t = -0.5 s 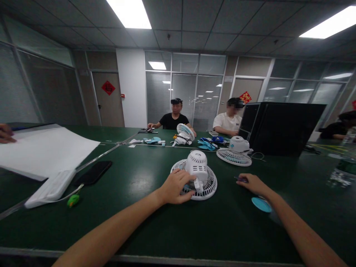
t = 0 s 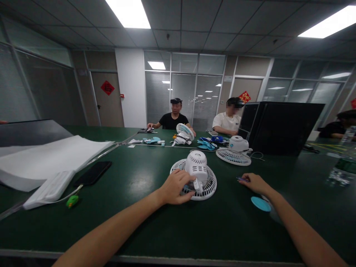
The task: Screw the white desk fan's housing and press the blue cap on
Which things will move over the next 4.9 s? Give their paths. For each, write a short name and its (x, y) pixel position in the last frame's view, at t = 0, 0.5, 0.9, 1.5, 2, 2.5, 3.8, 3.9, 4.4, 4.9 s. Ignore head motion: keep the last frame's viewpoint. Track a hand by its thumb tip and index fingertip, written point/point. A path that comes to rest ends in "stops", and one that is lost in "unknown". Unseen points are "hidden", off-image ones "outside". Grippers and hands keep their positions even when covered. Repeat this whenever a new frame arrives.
blue-handled screwdriver: (243, 180) (243, 178) (242, 178) (246, 171) (212, 154) (208, 157) (204, 144) stops
left hand: (192, 194)/(194, 182) (192, 194)/(195, 182) (192, 194)/(195, 182) (193, 194)/(195, 182) (193, 194)/(195, 183) (193, 194)/(195, 182) (202, 166)/(199, 160) (203, 166)/(199, 160) (202, 166)/(198, 158) (203, 166)/(199, 156)
right hand: (240, 181)/(241, 183) (237, 178)/(238, 179) (235, 178)/(236, 180) (236, 170)/(236, 171) (203, 155)/(202, 156) (201, 158)/(200, 162) (199, 139)/(200, 128) (198, 138)/(200, 128) (198, 140)/(199, 130) (197, 142)/(196, 131)

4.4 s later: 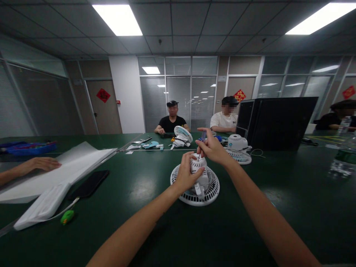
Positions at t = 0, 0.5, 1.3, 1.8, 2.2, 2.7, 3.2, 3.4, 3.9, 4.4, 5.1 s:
left hand: (202, 168)/(197, 160) (202, 169)/(198, 158) (202, 168)/(200, 160) (202, 166)/(200, 163) (202, 166)/(199, 163) (202, 166)/(198, 163) (199, 158)/(198, 162) stops
right hand: (195, 142)/(196, 132) (194, 144)/(192, 133) (191, 149)/(185, 138) (195, 143)/(192, 133) (195, 143)/(192, 134) (194, 143)/(192, 134) (193, 141)/(195, 136) (199, 135)/(198, 127) (200, 134)/(198, 129) (199, 135)/(194, 131) (199, 135)/(196, 132)

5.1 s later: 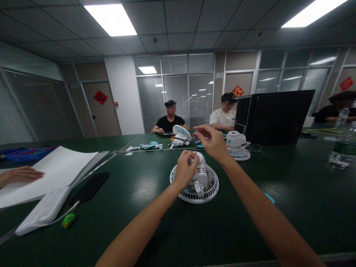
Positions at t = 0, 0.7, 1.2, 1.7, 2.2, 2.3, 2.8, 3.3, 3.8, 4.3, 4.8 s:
round blue cap: (270, 198) (270, 198) (270, 198) (270, 198) (270, 198) (270, 198) (270, 198) (270, 198) (254, 198) (199, 156) (184, 157)
blue-handled screwdriver: (196, 142) (195, 144) (194, 144) (195, 144) (199, 140) (204, 134) (221, 163) (226, 179) stops
left hand: (197, 156)/(197, 161) (197, 156)/(197, 161) (197, 157)/(197, 160) (197, 157)/(197, 159) (198, 158)/(197, 162) (198, 158)/(197, 162) (198, 158)/(197, 161) (198, 158)/(197, 161) (198, 160)/(194, 153) (203, 164)/(190, 150) (202, 164)/(191, 150)
right hand: (195, 133)/(192, 130) (194, 134)/(191, 130) (193, 135)/(193, 131) (195, 137)/(191, 129) (199, 131)/(200, 127) (202, 129)/(204, 124) (217, 153)/(214, 150) (225, 172)/(225, 167) (256, 198)/(252, 192) (202, 160)/(200, 152) (192, 160)/(194, 155)

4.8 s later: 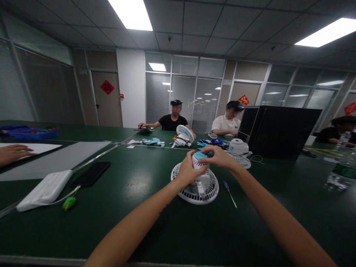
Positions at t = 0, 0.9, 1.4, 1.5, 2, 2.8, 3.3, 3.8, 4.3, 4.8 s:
left hand: (207, 167)/(196, 152) (203, 157)/(200, 150) (205, 156)/(202, 150) (203, 156)/(204, 151) (204, 155)/(207, 152) (202, 161)/(208, 152) (206, 158)/(207, 153) (203, 157)/(206, 153) (202, 156)/(205, 152) (201, 155)/(208, 153)
right hand: (198, 162)/(199, 157) (204, 157)/(203, 154) (195, 170)/(205, 152) stops

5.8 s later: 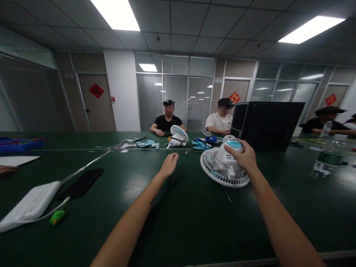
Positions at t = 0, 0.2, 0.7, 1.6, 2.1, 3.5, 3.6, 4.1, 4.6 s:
white desk fan: (226, 164) (249, 171) (251, 172) (253, 175) stops
round blue cap: (234, 144) (251, 150) (254, 151) (260, 154) (256, 154) (266, 165) (275, 165) (261, 209) (260, 209)
left hand: (177, 156)/(178, 154) (170, 167)/(168, 165) (167, 170)/(164, 167) stops
right hand: (225, 147)/(232, 142) (239, 150)/(252, 148) unknown

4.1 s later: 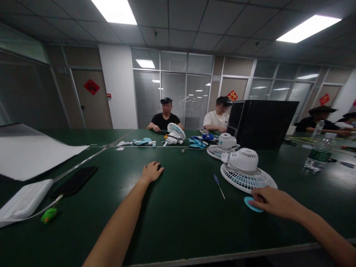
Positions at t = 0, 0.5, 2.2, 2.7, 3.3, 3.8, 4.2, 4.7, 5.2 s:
white desk fan: (246, 171) (246, 172) (219, 162) (180, 182) (180, 182) (180, 183) (180, 183) (182, 186) (185, 185)
left hand: (162, 167)/(160, 164) (162, 168)/(161, 164) (161, 185)/(164, 179) (157, 176)/(161, 168) (159, 176)/(164, 172) (153, 179)/(159, 162) (163, 177)/(164, 165) (171, 196)/(175, 181) (173, 197)/(177, 185)
right hand: (248, 199)/(258, 205) (233, 159)/(239, 148) (229, 148)/(234, 146) (172, 174)/(175, 149) (252, 180)/(251, 179) (253, 177)/(251, 179) (224, 162)/(222, 161) (186, 160)/(180, 154) (192, 160)/(183, 152)

